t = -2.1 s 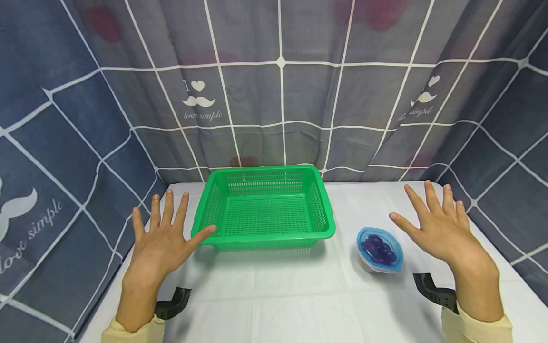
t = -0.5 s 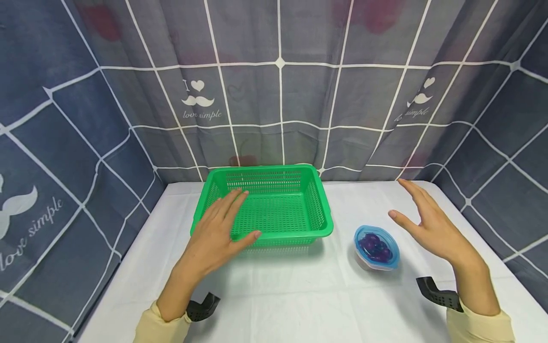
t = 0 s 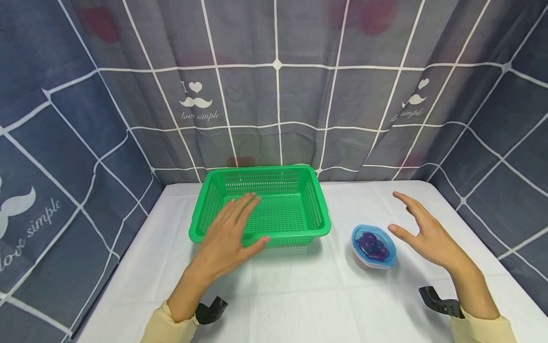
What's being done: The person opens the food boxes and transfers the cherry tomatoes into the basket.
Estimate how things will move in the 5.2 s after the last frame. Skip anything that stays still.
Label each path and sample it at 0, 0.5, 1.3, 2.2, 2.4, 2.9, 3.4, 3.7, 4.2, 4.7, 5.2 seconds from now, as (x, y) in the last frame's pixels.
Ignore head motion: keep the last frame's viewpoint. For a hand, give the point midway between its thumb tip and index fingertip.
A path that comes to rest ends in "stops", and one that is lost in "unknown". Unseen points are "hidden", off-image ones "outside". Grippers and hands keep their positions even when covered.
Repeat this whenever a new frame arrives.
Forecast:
left hand: (262, 219) (286, 228) (329, 245) (368, 256) (376, 257) (387, 257) stops
right hand: (392, 211) (392, 233) (383, 249) (377, 251) stops

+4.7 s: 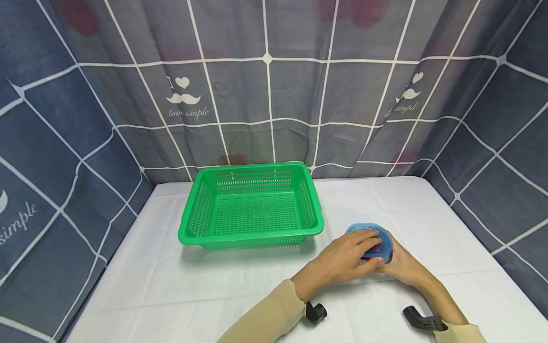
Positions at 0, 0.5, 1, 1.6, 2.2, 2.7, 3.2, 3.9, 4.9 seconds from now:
blue plastic lid: (370, 243) (370, 236) (373, 231) (380, 240) (380, 269) (382, 301) (377, 310) (374, 310) (371, 310)
left hand: (382, 252) (378, 246) (374, 240) (381, 250) (384, 288) (385, 327) (374, 340) outside (379, 285)

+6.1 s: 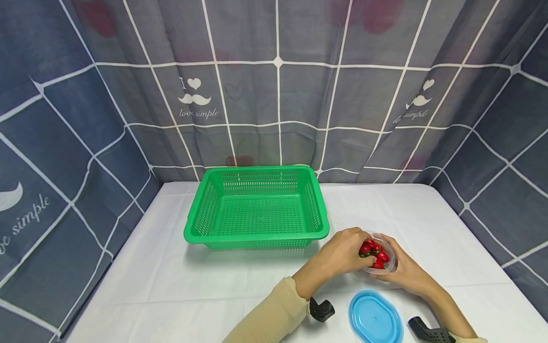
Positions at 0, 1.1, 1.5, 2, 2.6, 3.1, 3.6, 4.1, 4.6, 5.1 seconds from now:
red cherry tomato: hidden hidden hidden (368, 248) (369, 237) (345, 215) (315, 194) (288, 183) (265, 180) (256, 181)
left hand: (373, 253) (369, 255) (370, 256) (373, 253) (374, 241) (348, 217) (316, 196) (289, 185) (266, 180) (257, 180)

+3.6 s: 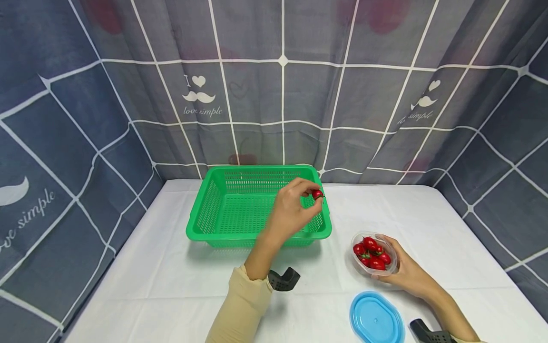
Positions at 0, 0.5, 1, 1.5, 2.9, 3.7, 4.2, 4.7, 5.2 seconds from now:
red cherry tomato: (318, 194) (291, 183) (268, 180) (259, 180) (278, 232) stops
left hand: (319, 196) (292, 184) (269, 179) (260, 179) (292, 186) (335, 204) (362, 221) (376, 238) (377, 247)

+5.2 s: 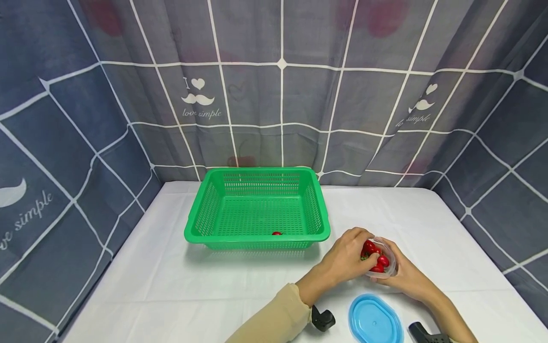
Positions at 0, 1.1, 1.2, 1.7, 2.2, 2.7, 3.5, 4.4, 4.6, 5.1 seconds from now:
red cherry tomato: hidden (376, 254) (376, 254) (375, 252) (377, 248) (372, 237) (349, 215) (309, 193) (301, 189) (281, 184)
left hand: (376, 249) (378, 256) (378, 256) (378, 255) (380, 250) (375, 240) (353, 217) (311, 194) (303, 191) (283, 184)

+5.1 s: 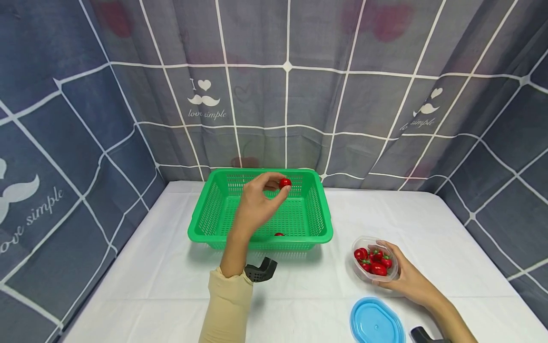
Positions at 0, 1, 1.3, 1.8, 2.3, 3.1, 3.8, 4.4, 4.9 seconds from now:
red cherry tomato: (285, 184) (288, 216) stops
left hand: (286, 185) (284, 185) (289, 187) (307, 192) (329, 202) (373, 241) (384, 266) (384, 273) (384, 277)

